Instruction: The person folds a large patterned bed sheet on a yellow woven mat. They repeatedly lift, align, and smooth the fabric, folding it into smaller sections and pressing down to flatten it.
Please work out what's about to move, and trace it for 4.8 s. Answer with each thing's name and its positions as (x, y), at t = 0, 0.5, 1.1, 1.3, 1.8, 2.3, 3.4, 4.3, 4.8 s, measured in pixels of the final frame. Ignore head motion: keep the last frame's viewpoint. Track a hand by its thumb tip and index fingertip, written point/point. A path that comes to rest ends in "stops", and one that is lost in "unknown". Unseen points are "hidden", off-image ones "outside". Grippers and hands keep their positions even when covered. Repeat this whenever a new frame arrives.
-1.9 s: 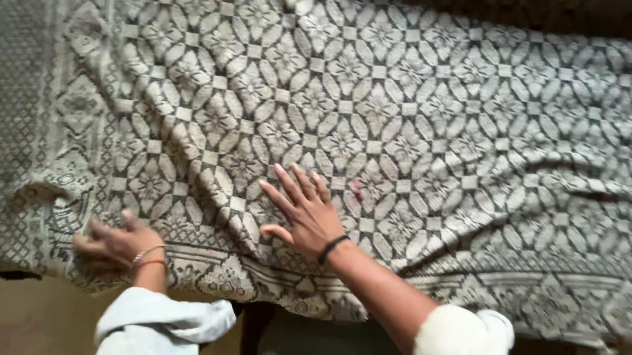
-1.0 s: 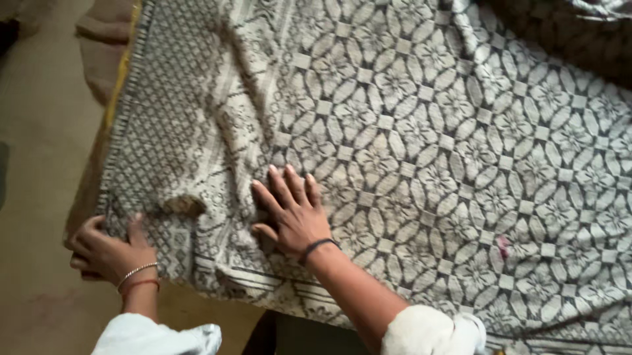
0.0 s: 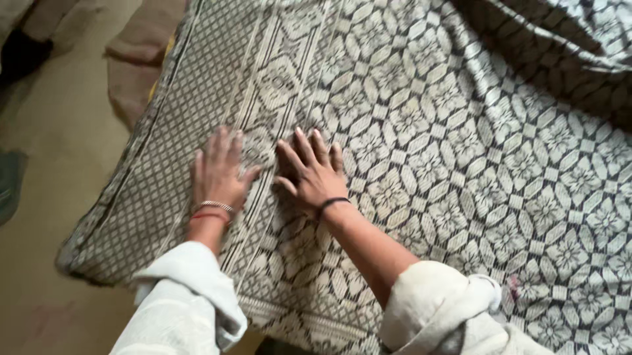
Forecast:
grey and white patterned bed sheet: (415, 143) (447, 95) (461, 106) (441, 115) (449, 137) (455, 131) (418, 104) (451, 23) (458, 6)
left hand: (262, 166)/(238, 128) (192, 123)/(151, 98) (167, 103)/(154, 103) (198, 83)/(186, 72) (204, 55)/(196, 63) (226, 24)/(221, 26) outside outside outside
right hand: (273, 179)/(278, 139) (283, 189)/(289, 144) (276, 165)/(299, 143) (239, 117)/(264, 91) (223, 125)/(261, 92) (213, 131)/(255, 92) (231, 14)/outside outside outside

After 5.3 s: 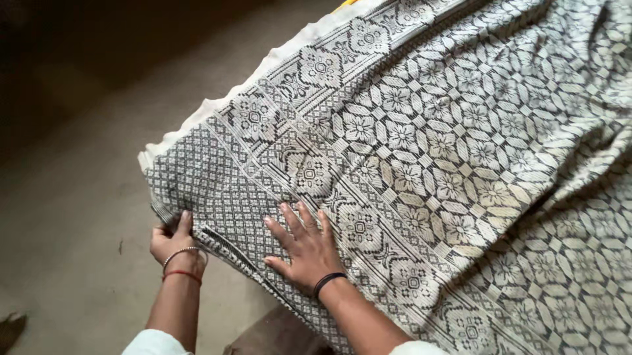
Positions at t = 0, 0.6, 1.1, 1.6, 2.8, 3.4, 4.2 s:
grey and white patterned bed sheet: (444, 173) (457, 176) (457, 146) (468, 117) (446, 131) (487, 134) (493, 109)
left hand: (186, 211)/(177, 211) (151, 172)/(153, 172) (200, 132)/(196, 127) (255, 122)/(248, 117) (322, 55)/(320, 49) (336, 39)/(326, 49) (357, 41)/(356, 43)
right hand: (265, 259)/(268, 218) (224, 202)/(235, 173) (223, 175)/(238, 140) (238, 137)/(251, 125) (304, 83)/(323, 71) (302, 75)/(322, 74) (334, 19)/(373, 6)

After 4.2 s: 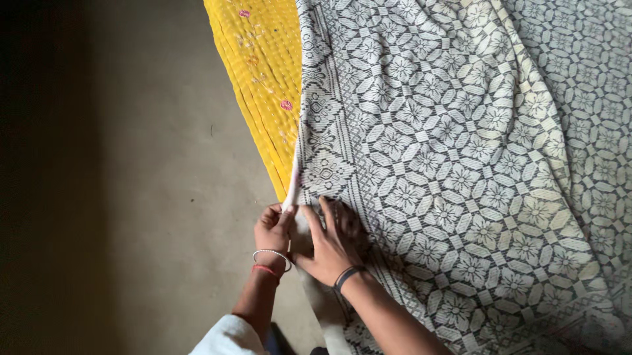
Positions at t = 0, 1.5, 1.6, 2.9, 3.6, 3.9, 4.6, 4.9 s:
grey and white patterned bed sheet: (469, 158) (426, 93) (425, 92) (405, 37) outside (408, 3) outside outside
left hand: (288, 208)/(288, 208) (272, 152)/(264, 121) (269, 145)/(263, 121) (246, 71)/(240, 54) outside outside outside outside
right hand: (297, 257)/(305, 206) (268, 126)/(293, 136) (274, 127)/(289, 136) (257, 56)/(272, 71) (254, 51)/(258, 59) (275, 50)/(281, 56) outside outside

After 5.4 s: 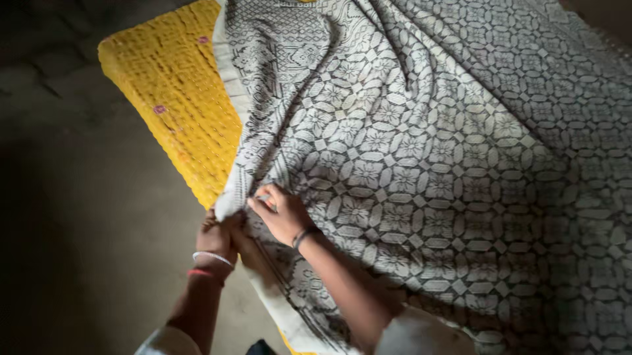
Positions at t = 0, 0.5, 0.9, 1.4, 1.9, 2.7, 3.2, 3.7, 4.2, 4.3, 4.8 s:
grey and white patterned bed sheet: (444, 173) (437, 171) (434, 171) (419, 164) (413, 151) (403, 107) (386, 91) (379, 86) (367, 75) (372, 77) (372, 98)
left hand: (236, 217)/(232, 198) (230, 175)/(238, 172) (199, 146)/(196, 139) (192, 140)/(203, 147) (176, 141)/(193, 132) (127, 90)/(152, 96) (153, 68)/(179, 76) (182, 90)/(190, 87) (168, 43)/(201, 60) (179, 42)/(207, 58) (136, 24)/(141, 37)
right hand: (251, 206)/(259, 201) (245, 207)/(244, 192) (259, 219)/(252, 195) (227, 214)/(241, 195) (182, 138)/(211, 137) (207, 143)/(207, 136) (193, 123)/(202, 101) (183, 72)/(200, 80) (181, 80)/(180, 78) (180, 85)/(179, 81) (185, 96)/(200, 89)

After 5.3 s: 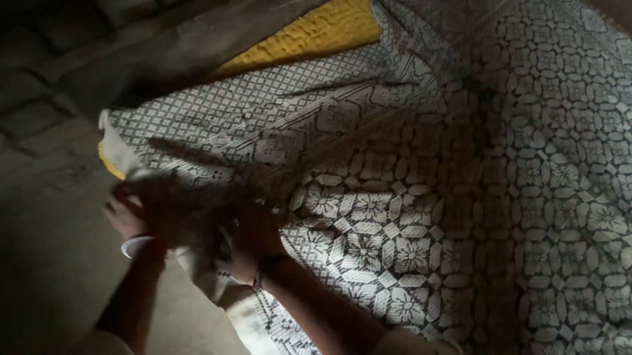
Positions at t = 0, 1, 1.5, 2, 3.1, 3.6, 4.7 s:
grey and white patterned bed sheet: (434, 197) (445, 220) (450, 241) (469, 293) outside outside outside
left hand: (166, 189)/(128, 185) (184, 254)/(186, 256) (235, 320)/(237, 319) outside outside outside outside
right hand: (209, 254)/(217, 214) (241, 340)/(232, 292) (267, 351)/(276, 329) outside outside outside outside

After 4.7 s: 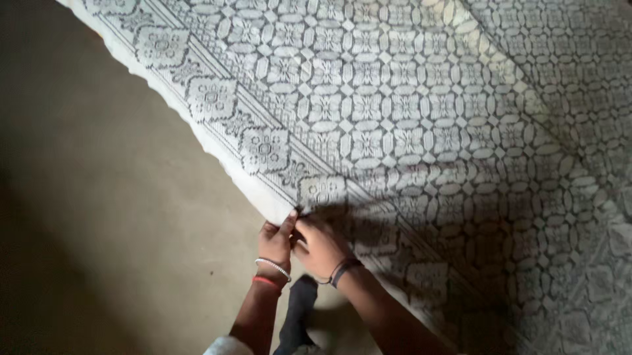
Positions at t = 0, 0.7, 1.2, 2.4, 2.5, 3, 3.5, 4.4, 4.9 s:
grey and white patterned bed sheet: (420, 118) (458, 160) (488, 191) (509, 268) (507, 272) (514, 290) (501, 261) (520, 274) (509, 268)
left hand: (292, 213)/(295, 212) (328, 253)/(325, 245) (363, 280)/(363, 273) outside/(448, 349) outside outside outside outside outside
right hand: (297, 240)/(297, 225) (369, 289)/(369, 273) (418, 323)/(413, 311) outside outside outside outside outside (559, 323)/(551, 312)

